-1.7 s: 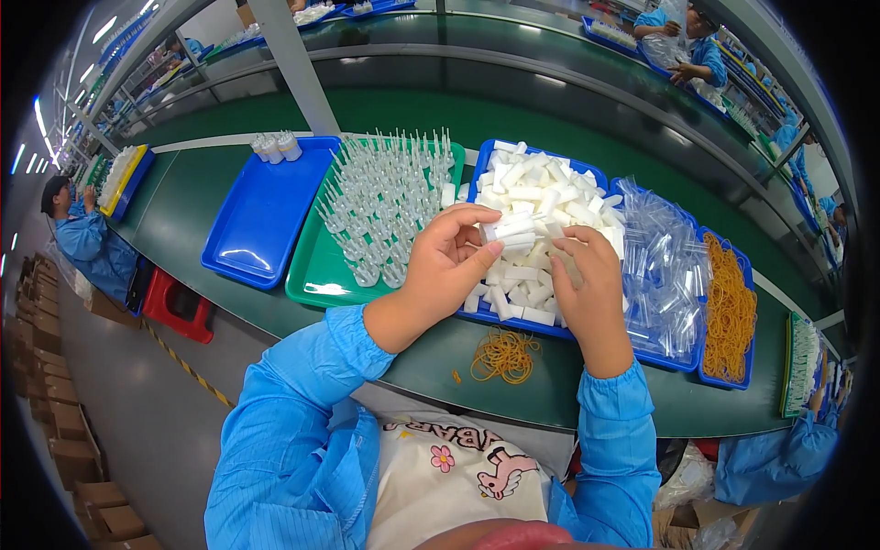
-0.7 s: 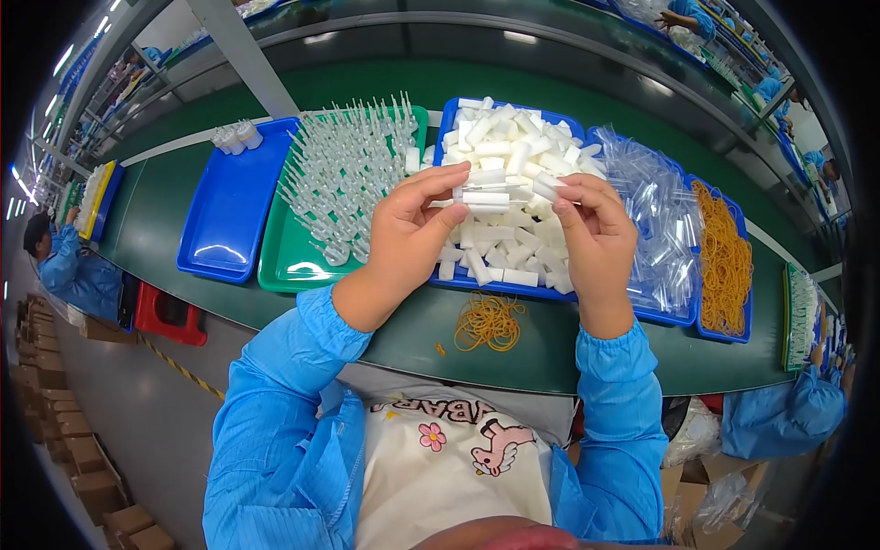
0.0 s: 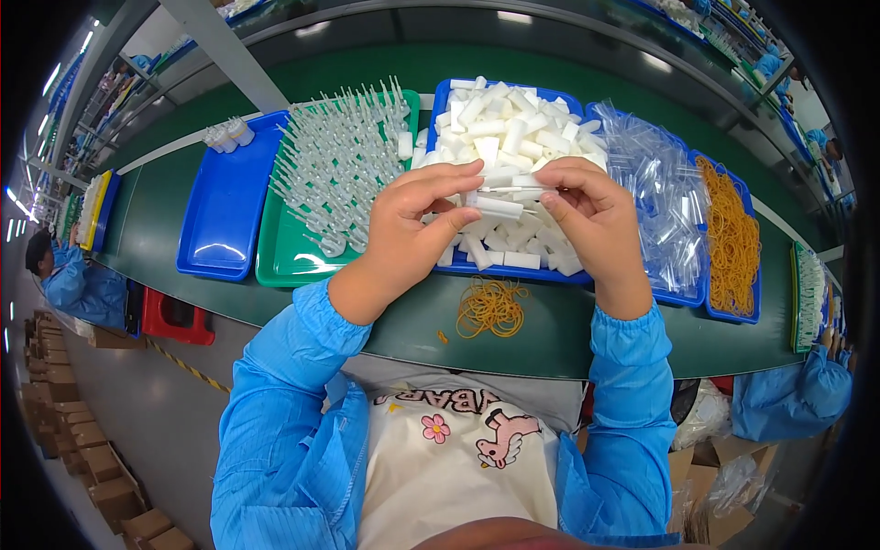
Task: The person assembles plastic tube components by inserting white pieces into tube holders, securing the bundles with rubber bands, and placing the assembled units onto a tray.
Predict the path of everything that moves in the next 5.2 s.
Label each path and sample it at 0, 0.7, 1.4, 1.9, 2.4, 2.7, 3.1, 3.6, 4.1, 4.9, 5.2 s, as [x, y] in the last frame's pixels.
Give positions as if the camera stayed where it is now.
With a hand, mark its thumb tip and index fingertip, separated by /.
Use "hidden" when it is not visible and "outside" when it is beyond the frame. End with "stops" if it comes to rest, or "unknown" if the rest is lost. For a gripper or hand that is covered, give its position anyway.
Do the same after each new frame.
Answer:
tube holder with white pieces: [492, 201] [495, 206] [478, 174] [484, 185] [482, 182] [485, 179] [492, 175] [495, 176] [484, 185] [499, 202] [499, 213]
clear plastic tube: [529, 191] [512, 204] hidden hidden hidden hidden hidden hidden hidden hidden hidden
clear plastic tube: hidden hidden hidden hidden [639, 186] [623, 170] [561, 188] [556, 183] [572, 178] [542, 191] [538, 203]
left hand: [471, 215]/[481, 180] [484, 224]/[493, 190] [461, 195]/[458, 156] [465, 201]/[463, 168] [467, 200]/[466, 168] [468, 199]/[470, 162] [472, 195]/[480, 160] [478, 201]/[488, 164] [462, 202]/[475, 171] [479, 223]/[498, 191] [480, 231]/[502, 202]
right hand: [544, 201]/[539, 177] [518, 215]/[516, 191] [667, 161]/[670, 148] [613, 189]/[618, 163] [625, 180]/[628, 158] [621, 171]/[631, 151] [568, 201]/[568, 179] [579, 200]/[581, 175] [577, 184]/[578, 156] [561, 196]/[563, 168] [560, 200]/[557, 175]

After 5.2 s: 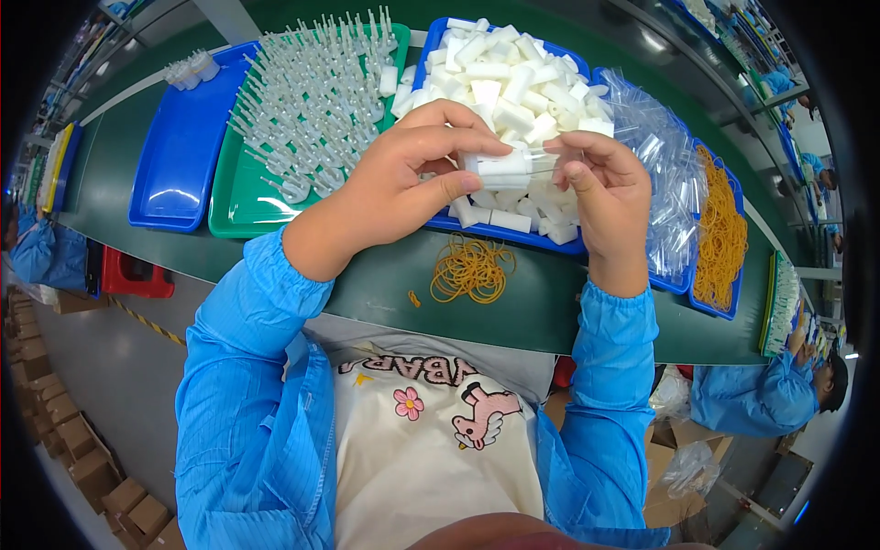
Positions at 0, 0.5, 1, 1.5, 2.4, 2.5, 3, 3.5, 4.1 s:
clear plastic tube: [539, 162] [532, 163] [526, 174] [529, 172] [534, 165] [536, 163] [535, 162] [561, 169] [528, 175]
left hand: [472, 185]/[501, 156] [477, 178]/[499, 150] [474, 172]/[478, 158] [475, 172]/[477, 159] [471, 172]/[475, 158] [471, 173]/[476, 160] [472, 169]/[476, 158] [481, 195]/[506, 167] [484, 218]/[494, 182]
right hand: [566, 164]/[565, 136] [546, 181]/[553, 152] [535, 187]/[547, 167] [541, 190]/[554, 173] [549, 180]/[558, 157] [548, 179]/[557, 156] [550, 176]/[558, 155] [568, 171]/[580, 150] [540, 183]/[551, 158]

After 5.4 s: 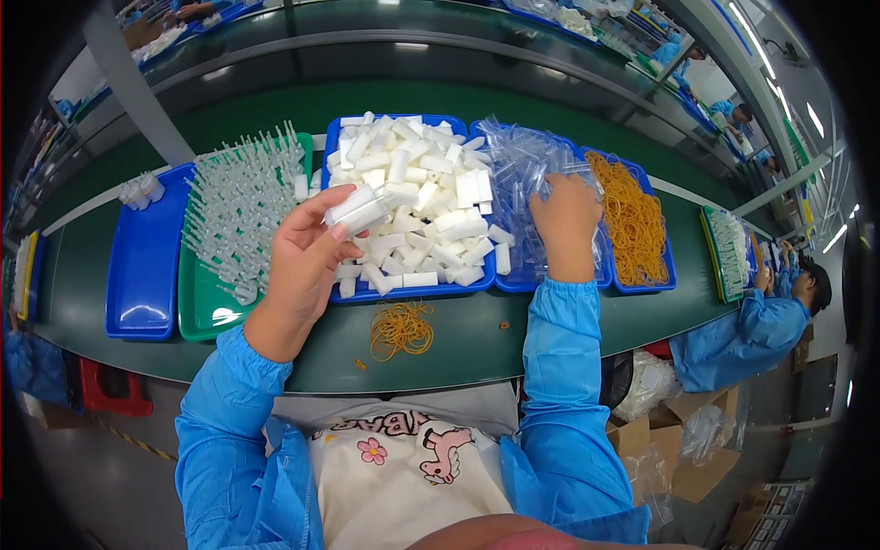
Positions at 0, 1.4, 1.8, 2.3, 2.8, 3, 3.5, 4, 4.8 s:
tube holder with white pieces: [356, 212] [388, 232] [395, 235] [394, 244] [391, 257] [390, 261] [386, 246] stops
clear plastic tube: hidden [441, 221] [437, 218] [432, 229] [426, 238] [427, 242] [428, 234] [422, 241] [399, 241]
left hand: [340, 223]/[346, 187] [372, 250]/[380, 211] [378, 260]/[393, 223] [373, 261]/[394, 230] [374, 276]/[399, 246] [377, 279]/[401, 250] [369, 261]/[387, 232] [366, 270]/[377, 243] [375, 282]/[373, 251]
right hand: [539, 198]/[550, 185] [452, 229]/[450, 203] [450, 229]/[450, 206] [446, 238]/[446, 216] [443, 243]/[446, 225] [444, 246]/[446, 231] [443, 246]/[447, 224] [433, 251]/[439, 216] [398, 256]/[414, 214]

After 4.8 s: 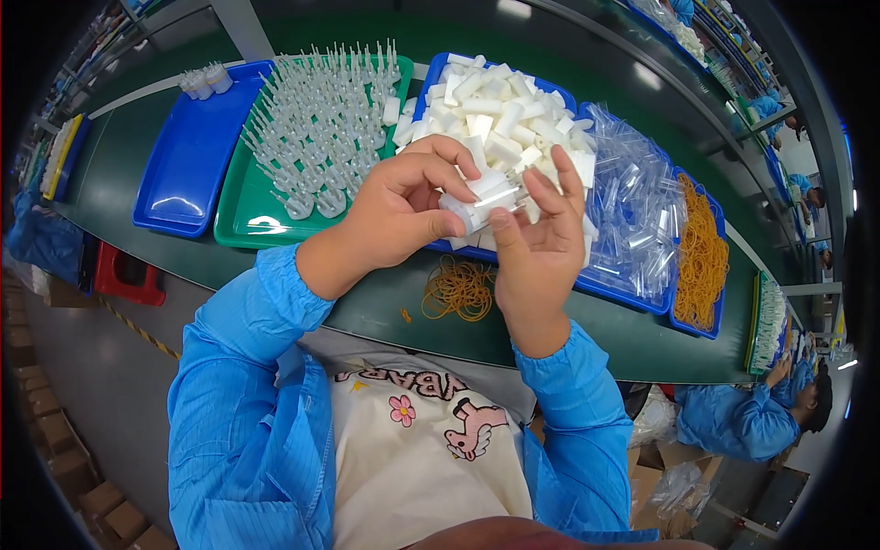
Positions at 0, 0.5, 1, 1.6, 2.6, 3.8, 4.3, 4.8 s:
tube holder with white pieces: [478, 201] [462, 160] [465, 158] [482, 176] [487, 190] [484, 197] [478, 190] [474, 158]
clear plastic tube: hidden hidden hidden [551, 175] [531, 183] [518, 188] [492, 186] hidden
left hand: [462, 236]/[468, 202] [439, 180]/[444, 134] [445, 176]/[460, 134] [458, 188]/[479, 152] [464, 198]/[492, 179] [469, 218]/[486, 195] [464, 217]/[480, 180] [446, 158]/[462, 130]
right hand: [491, 215]/[524, 178] [579, 170]/[608, 139] [637, 191]/[647, 184] [572, 191]/[573, 176] [547, 198]/[550, 186] [527, 197]/[540, 162] [510, 205]/[523, 168] [615, 189]/[625, 169]

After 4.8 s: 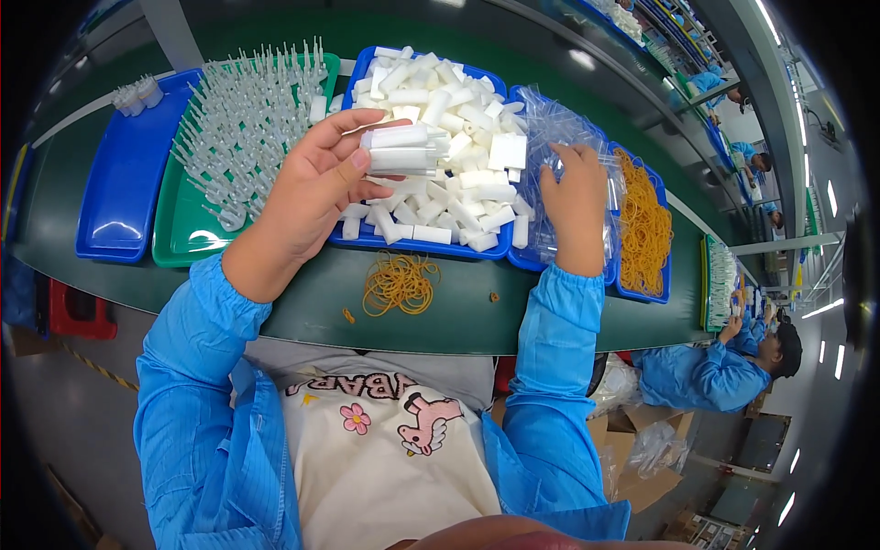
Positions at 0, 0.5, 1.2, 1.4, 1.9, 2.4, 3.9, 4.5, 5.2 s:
tube holder with white pieces: [399, 150] [397, 142] [403, 164] [402, 162] [406, 171] [404, 184] [392, 164] [388, 153] [405, 169]
clear plastic tube: hidden [566, 159] [487, 162] [481, 160] [463, 172] [451, 184] hidden hidden hidden
left hand: [369, 153]/[385, 123] [371, 150]/[385, 111] [381, 171]/[393, 138] [380, 172]/[392, 139] [387, 186]/[401, 151] [387, 196]/[415, 172] [374, 189]/[390, 142] [362, 169]/[384, 126] [382, 182]/[396, 153]
right hand: [548, 167]/[557, 147] [555, 163]/[561, 146] [504, 173]/[504, 150] [496, 179]/[496, 153] [475, 192]/[483, 164] [473, 196]/[476, 169] [487, 157]/[488, 132] [539, 161]/[535, 139] [487, 174]/[510, 162]

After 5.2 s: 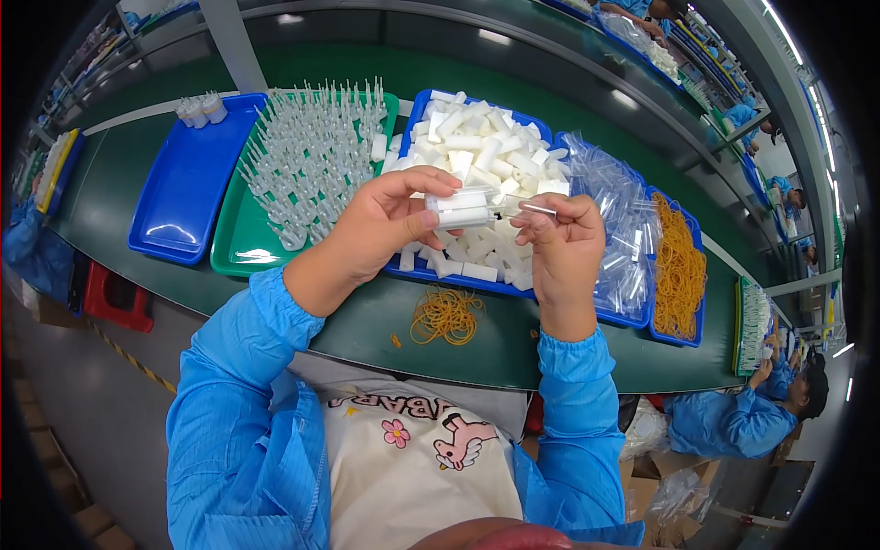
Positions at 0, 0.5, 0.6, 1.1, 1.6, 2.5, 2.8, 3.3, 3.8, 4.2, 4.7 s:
tube holder with white pieces: [459, 209] [465, 213] [459, 214] [456, 218] [458, 224] [463, 229] [459, 234] [459, 237] [444, 219] [406, 178] [402, 197]
clear plastic tube: [529, 209] [507, 217] [499, 213] [499, 217] [496, 218] [483, 225] [474, 228] [472, 235] hidden hidden hidden
left hand: [438, 220]/[451, 194] [443, 219]/[465, 197] [441, 217]/[466, 199] [442, 215]/[464, 202] [444, 238]/[467, 211] [449, 258]/[464, 224] [448, 263]/[463, 224] [449, 274]/[457, 234] [433, 260]/[435, 219] [423, 208]/[399, 104] [426, 221]/[426, 176]
right hand: [532, 218]/[553, 208] [511, 229]/[537, 220] [513, 226]/[537, 218] [504, 229]/[525, 212] [500, 227]/[514, 203] [482, 241]/[501, 215] [472, 248]/[492, 219] [469, 251]/[490, 216] [489, 241]/[508, 197] [470, 308]/[473, 298] [468, 304]/[470, 300]

